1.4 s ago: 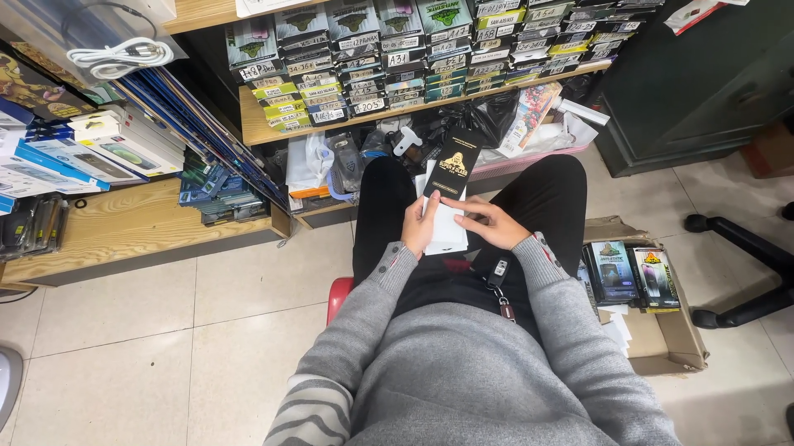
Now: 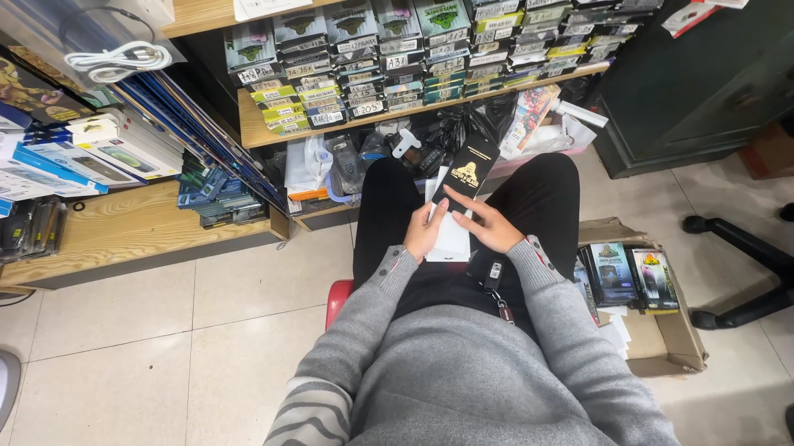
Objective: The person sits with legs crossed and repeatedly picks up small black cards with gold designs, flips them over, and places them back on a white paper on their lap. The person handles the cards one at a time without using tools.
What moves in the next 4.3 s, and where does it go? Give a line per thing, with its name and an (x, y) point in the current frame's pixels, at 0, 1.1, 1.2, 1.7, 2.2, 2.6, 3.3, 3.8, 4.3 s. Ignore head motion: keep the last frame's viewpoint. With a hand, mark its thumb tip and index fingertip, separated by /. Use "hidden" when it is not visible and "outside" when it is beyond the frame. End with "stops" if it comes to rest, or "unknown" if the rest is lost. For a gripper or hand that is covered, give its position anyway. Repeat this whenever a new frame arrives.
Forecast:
black screen protector with gold logo: (465, 175) (467, 181) (471, 179) (485, 195) (467, 180) (472, 182) (480, 192) (460, 176) (475, 189)
left hand: (448, 202)/(451, 217) (449, 203)/(455, 215) (451, 205)/(456, 216) (464, 215)/(466, 225) (450, 204)/(458, 212) (454, 205)/(460, 214) (462, 210)/(468, 218) (442, 198)/(451, 205) (458, 206)/(465, 213)
right hand: (454, 214)/(447, 190) (452, 213)/(442, 193) (454, 208)/(441, 193) (506, 173)/(502, 152) (447, 218)/(442, 188) (464, 200)/(448, 191) (497, 174)/(505, 149) (448, 222)/(439, 197) (494, 177)/(489, 162)

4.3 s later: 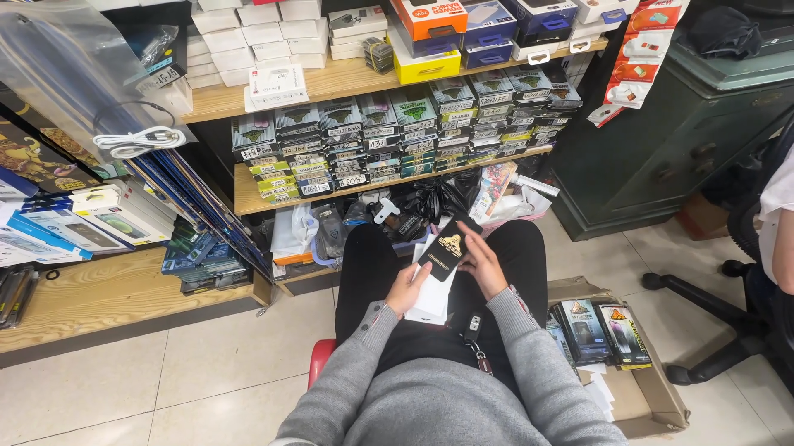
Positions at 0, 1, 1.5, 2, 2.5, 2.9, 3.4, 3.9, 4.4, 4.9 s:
black screen protector with gold logo: (449, 248) (451, 245) (452, 246) (445, 259) (478, 229) (467, 232) (451, 241) (447, 242) hidden hidden
white paper sleeve: (431, 294) (431, 296) (433, 293) (432, 304) (433, 293) (432, 291) (432, 293) (432, 290) (431, 289) (451, 258)
white packaging card with hang hole: (424, 320) (424, 321) (425, 319) (422, 290) (422, 253) (420, 252) (419, 251) (419, 251) (419, 250) (426, 303)
right hand: (465, 236)/(460, 224) (445, 251)/(429, 247) (462, 242)/(480, 220) (446, 252)/(447, 243) (487, 229)/(491, 224) (475, 233)/(481, 223) (448, 249)/(455, 232) (451, 256)/(458, 232) (441, 262)/(439, 254) (453, 252)/(456, 242)

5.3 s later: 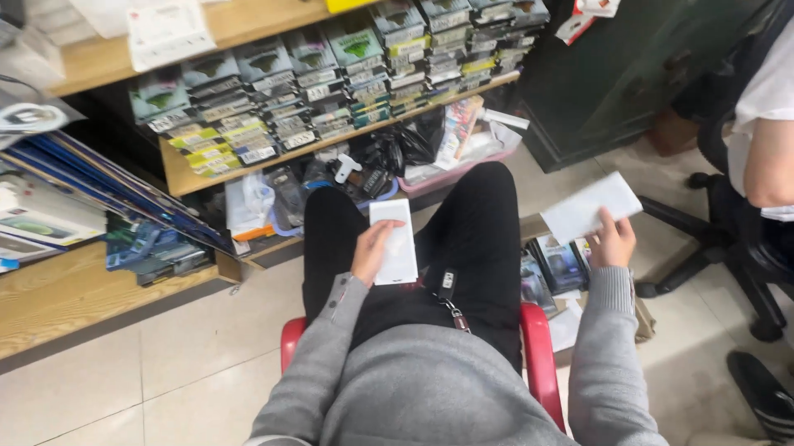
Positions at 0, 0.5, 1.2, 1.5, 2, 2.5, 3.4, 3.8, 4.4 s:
white paper sleeve: (591, 208) (575, 335) hidden hidden hidden hidden hidden hidden hidden
white paper sleeve: (393, 242) (398, 242) (397, 243) (397, 242) (404, 243) (409, 238) (415, 196) (419, 213) (418, 214)
white packaging card with hang hole: (395, 265) (399, 265) (398, 266) (401, 266) (384, 211) (385, 211) (391, 234) (396, 248) (399, 246)
left hand: (391, 222)/(403, 221) (396, 224)/(409, 224) (397, 231)/(406, 220) (396, 231)/(394, 210) (406, 229)/(394, 205) (387, 220)/(388, 201) (373, 217)/(347, 202) (375, 220)/(377, 205) (352, 214)/(381, 197)
right hand: (599, 209)/(607, 208) (580, 335)/(593, 339) (556, 333)/(572, 339) (585, 267)/(599, 266) (417, 213)/(424, 204) (422, 213)/(421, 204) (439, 196)/(443, 186) (440, 196)/(438, 190) (432, 206)/(437, 200)

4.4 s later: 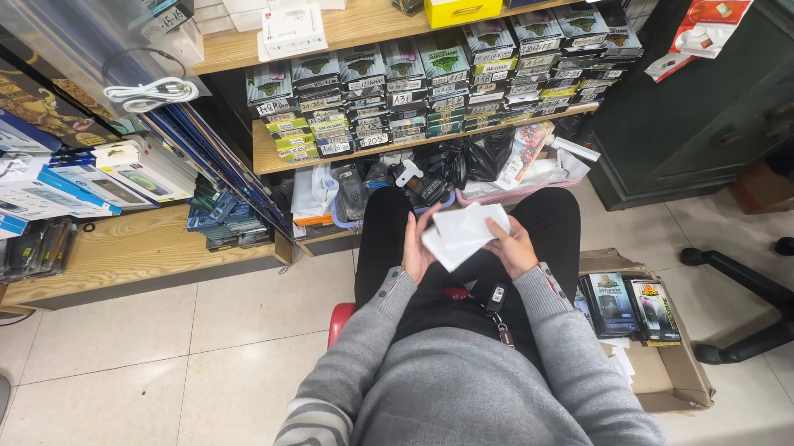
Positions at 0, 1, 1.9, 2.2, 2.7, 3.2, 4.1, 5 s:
white paper sleeve: (471, 224) (447, 247) (464, 233) (457, 238) (455, 259) (458, 261) (466, 255) (457, 268)
white packaging card with hang hole: (449, 251) (422, 227) (433, 235) (438, 275) (434, 276) (433, 280) (447, 269) (443, 234)
black screen protector with gold logo: hidden hidden hidden hidden hidden hidden (522, 197) (475, 221)
left hand: (410, 213)/(439, 202) (447, 203)/(439, 213) (438, 216)/(418, 211) (432, 214)/(437, 209) (465, 237)/(462, 243) (469, 253)/(468, 251) (473, 244)/(463, 257) (460, 223)/(456, 258)
right hand: (487, 219)/(491, 215) (446, 246)/(450, 243) (471, 226)/(475, 225) (464, 232)/(470, 225) (475, 219)/(471, 218) (471, 229)/(468, 229) (549, 181)/(550, 196) (499, 202)/(497, 177)

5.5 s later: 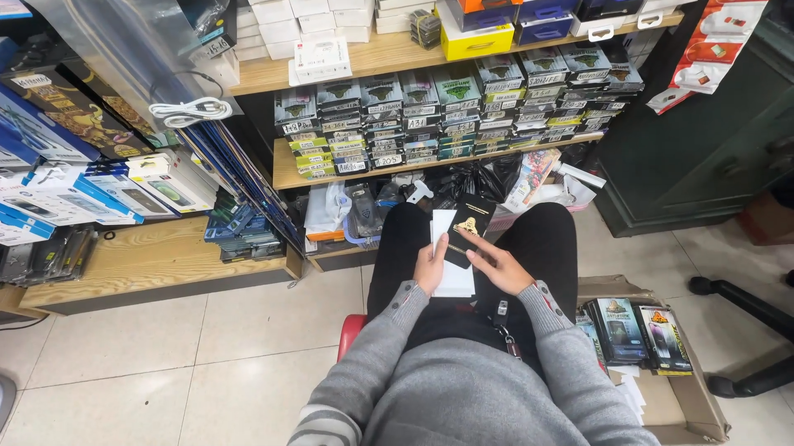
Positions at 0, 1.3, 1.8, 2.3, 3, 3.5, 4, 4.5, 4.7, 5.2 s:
white paper sleeve: (453, 270) (446, 255) (456, 265) (454, 259) (453, 262) (447, 254) (452, 261) (449, 262) (446, 259) (451, 264)
left hand: (448, 234)/(453, 261) (441, 232)/(454, 247) (453, 236)/(459, 260) (447, 238)/(455, 258) (450, 237)/(451, 262) (438, 233)/(450, 242) (448, 235)/(457, 248) (439, 233)/(451, 245) (437, 233)/(450, 243) (447, 236)/(458, 250)
right hand: (464, 250)/(455, 228) (459, 268)/(448, 260) (498, 231)/(499, 211) (461, 260)/(453, 241) (471, 244)/(472, 215) (459, 267)/(447, 257) (482, 238)/(473, 230) (456, 260)/(450, 238) (454, 272)/(443, 257) (487, 236)/(477, 229)

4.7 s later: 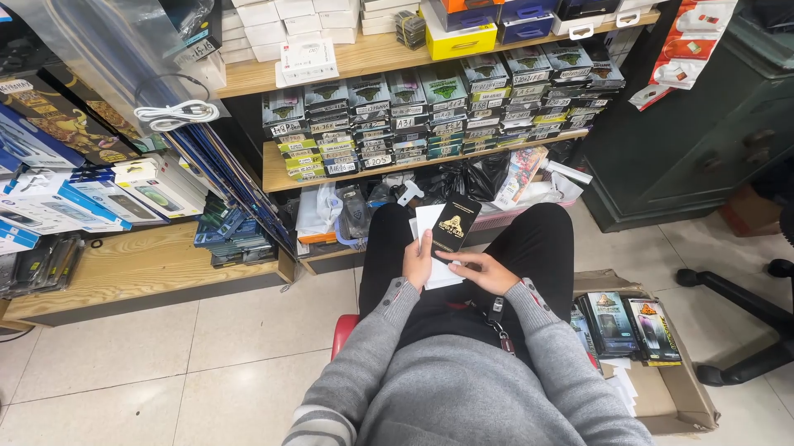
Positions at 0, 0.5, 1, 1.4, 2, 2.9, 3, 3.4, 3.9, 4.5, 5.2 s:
white paper sleeve: (438, 255) (443, 260) (446, 264) (450, 268) (443, 262) (443, 261) (444, 263) (446, 264) (442, 261) (449, 270) (439, 258)
white packaging card with hang hole: (414, 229) (422, 229) (427, 231) (432, 231) (422, 229) (419, 229) (423, 229) (427, 230) (420, 230) (434, 231) (416, 230)
black screen protector with gold logo: (452, 228) (459, 231) (467, 236) (468, 239) (459, 232) (456, 229) (460, 230) (464, 235) (457, 232) (470, 241) (453, 228)
left hand: (429, 230)/(441, 239) (439, 232)/(450, 246) (442, 235)/(449, 253) (449, 233)/(452, 258) (436, 231)/(446, 248) (436, 230)/(447, 246) (439, 231)/(448, 248) (443, 233)/(450, 253) (435, 229)/(447, 242) (452, 235)/(452, 261) (433, 230)/(446, 242)
right hand: (446, 267)/(435, 253) (477, 231)/(468, 224) (457, 248)/(454, 223) (478, 233)/(472, 214) (452, 257)/(444, 237) (470, 239)/(459, 236) (481, 231)/(471, 225) (472, 234)/(480, 203) (447, 259)/(440, 245) (480, 229)/(486, 204) (450, 268)/(441, 255)

